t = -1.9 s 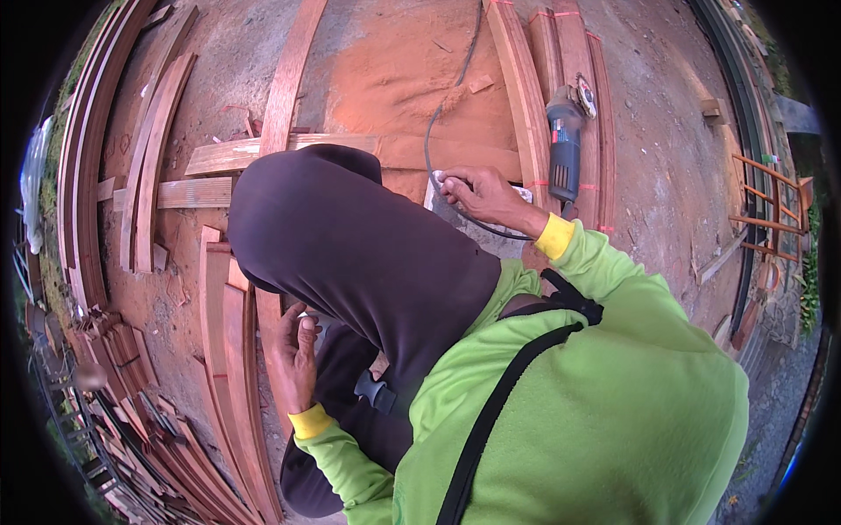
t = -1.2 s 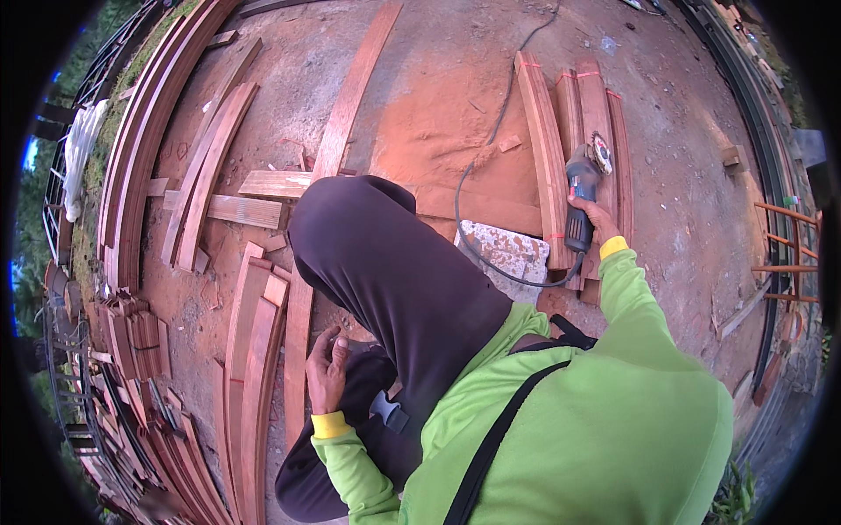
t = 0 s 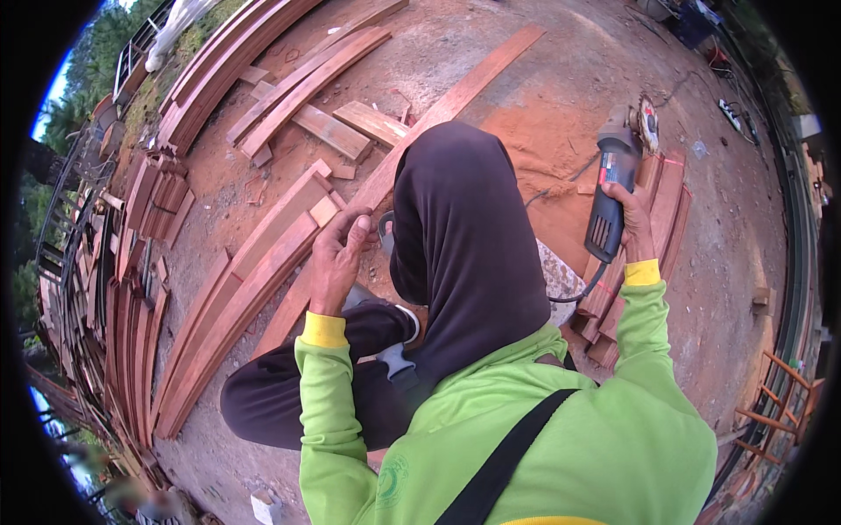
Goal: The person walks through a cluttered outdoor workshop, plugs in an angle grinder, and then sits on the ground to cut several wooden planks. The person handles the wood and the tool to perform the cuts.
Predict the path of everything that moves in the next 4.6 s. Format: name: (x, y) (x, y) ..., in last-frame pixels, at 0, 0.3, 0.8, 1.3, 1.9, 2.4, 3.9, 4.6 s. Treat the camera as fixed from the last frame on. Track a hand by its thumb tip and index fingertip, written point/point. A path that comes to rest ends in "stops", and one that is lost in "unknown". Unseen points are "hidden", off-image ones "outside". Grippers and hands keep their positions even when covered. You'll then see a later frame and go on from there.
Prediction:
blue corded angle grinder: (615, 177) (573, 111) (464, 35) (419, 76) (451, 86) (477, 90) (458, 103) (469, 125)
left hand: (365, 216)/(371, 213) (400, 115)/(409, 110) (503, 126)/(457, 70) (473, 166)/(463, 115) (485, 163)/(479, 135) (497, 167)/(486, 138) (503, 171)/(483, 152) (397, 208)/(370, 180)
right hand: (607, 185)/(606, 181) (557, 130)/(559, 120) (461, 62)/(470, 63) (461, 73)/(431, 93) (489, 83)/(465, 99) (503, 90)/(485, 113) (452, 112)/(468, 115) (473, 142)/(485, 133)

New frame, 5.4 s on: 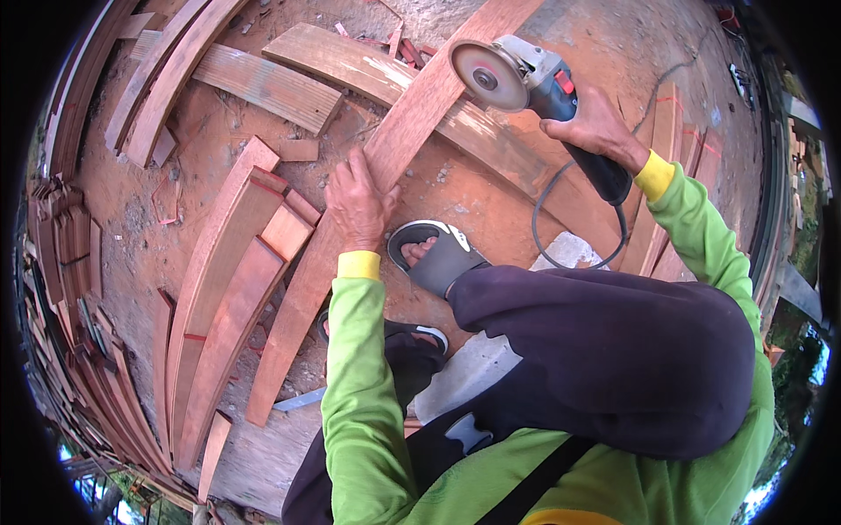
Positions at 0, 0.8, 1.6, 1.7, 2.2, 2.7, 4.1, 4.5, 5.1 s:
right hand: (549, 120)/(554, 83) (547, 133)/(549, 88) (552, 138)/(559, 97) (551, 139)/(558, 99) (550, 138)/(557, 99) (549, 138)/(556, 101) (544, 136)/(548, 95) stops

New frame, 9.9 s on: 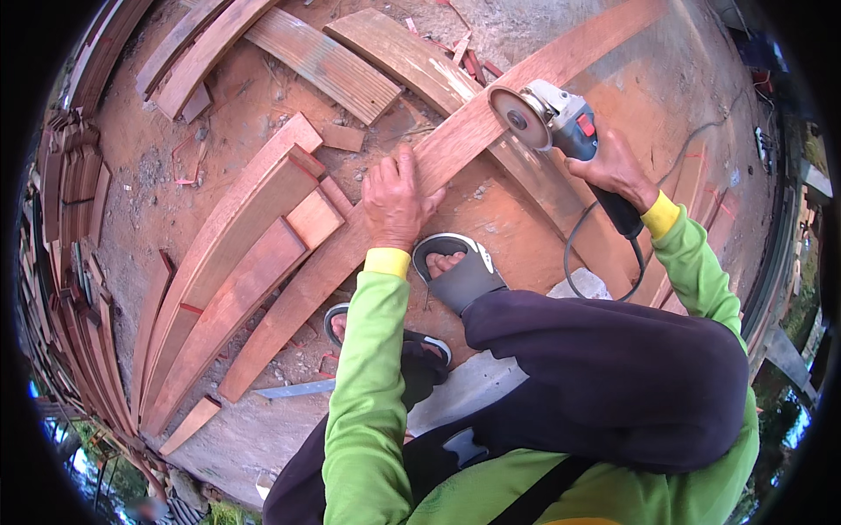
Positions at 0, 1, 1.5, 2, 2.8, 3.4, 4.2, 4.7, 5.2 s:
blue corded angle grinder: (574, 135) (572, 128) (573, 128) (573, 127) (571, 124) (569, 122) (566, 119) (561, 116) (554, 100)
long reddish wooden plank: (427, 165) (427, 166) (428, 164) (428, 164) (425, 165) (426, 165) hidden hidden (348, 246)
right hand: (574, 158)/(578, 118) (563, 155)/(581, 122) (568, 156)/(581, 122) (568, 156)/(583, 125) (565, 152)/(582, 124) (566, 148)/(583, 120) (566, 146)/(578, 111) (560, 141)/(570, 109) (551, 121)/(561, 92)

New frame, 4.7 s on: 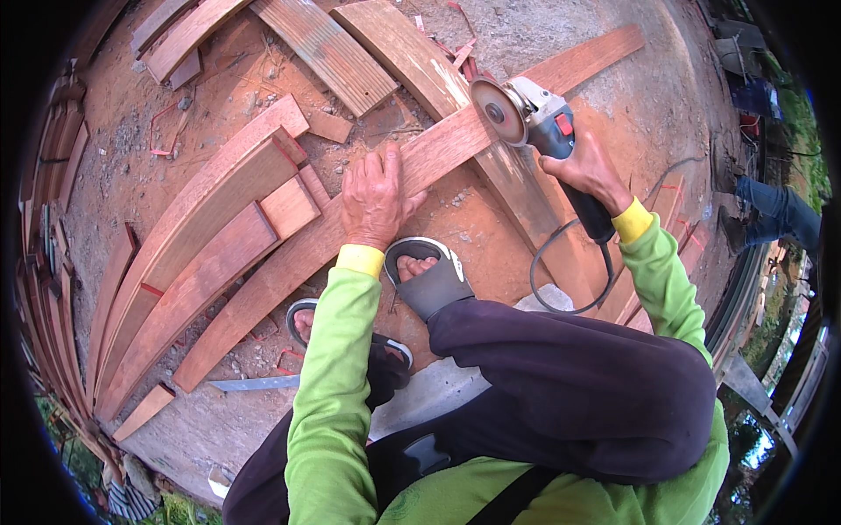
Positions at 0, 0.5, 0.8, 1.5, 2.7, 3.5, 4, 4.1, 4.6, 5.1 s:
blue corded angle grinder: (551, 134) (546, 118) (574, 104) (650, 139) (623, 148) (608, 148) (610, 144) (612, 144) (598, 157) (591, 165)
long reddish wooden plank: hidden (325, 241) (341, 226) (421, 238) stops
shorter reddish plank piece: (578, 64) (578, 64) (578, 64) (573, 67) outside outside stops
right hand: (546, 158)/(560, 128) (541, 138)/(554, 111) (562, 118)/(580, 103) (638, 133)/(642, 134) (616, 140)/(618, 140) (591, 146)/(598, 139) (596, 149)/(602, 141) (593, 149)/(600, 142) (583, 157)/(589, 151) (580, 161)/(587, 153)

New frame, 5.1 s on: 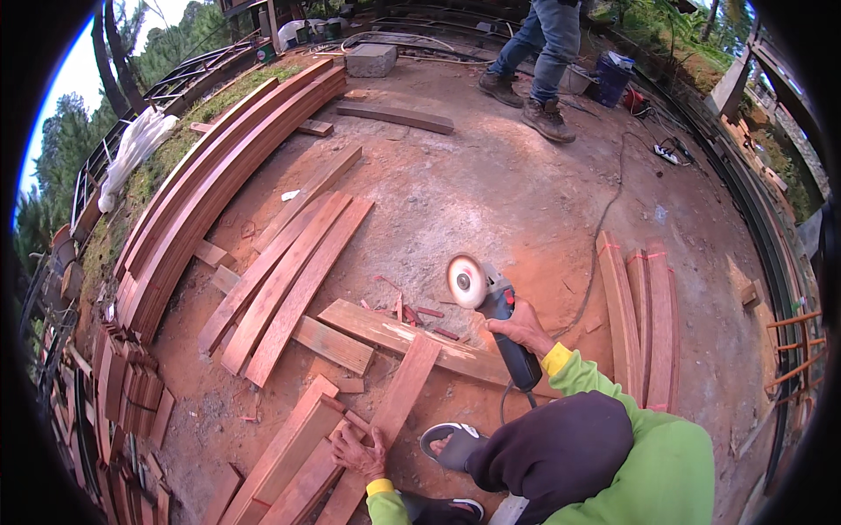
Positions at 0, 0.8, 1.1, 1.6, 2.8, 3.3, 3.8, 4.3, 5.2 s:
long reddish wooden plank: (384, 427) (384, 427) (384, 427) (385, 413) (386, 408) (393, 396) (390, 394) (389, 390) (391, 386)
left hand: (377, 431)/(347, 426) (367, 428)/(341, 426) (368, 425)/(341, 424) (379, 423)/(352, 418) (423, 401)/(390, 377) (427, 389)/(395, 367) (424, 394)/(393, 374) (424, 397)/(392, 375) (428, 388)/(393, 374)
right hand: (490, 323)/(497, 311) (483, 325)/(492, 313) (486, 324)/(495, 310) (496, 320)/(504, 313) (502, 311)/(512, 308) (501, 317)/(510, 314) (496, 325)/(504, 312) (495, 332)/(499, 310) (498, 337)/(495, 307)

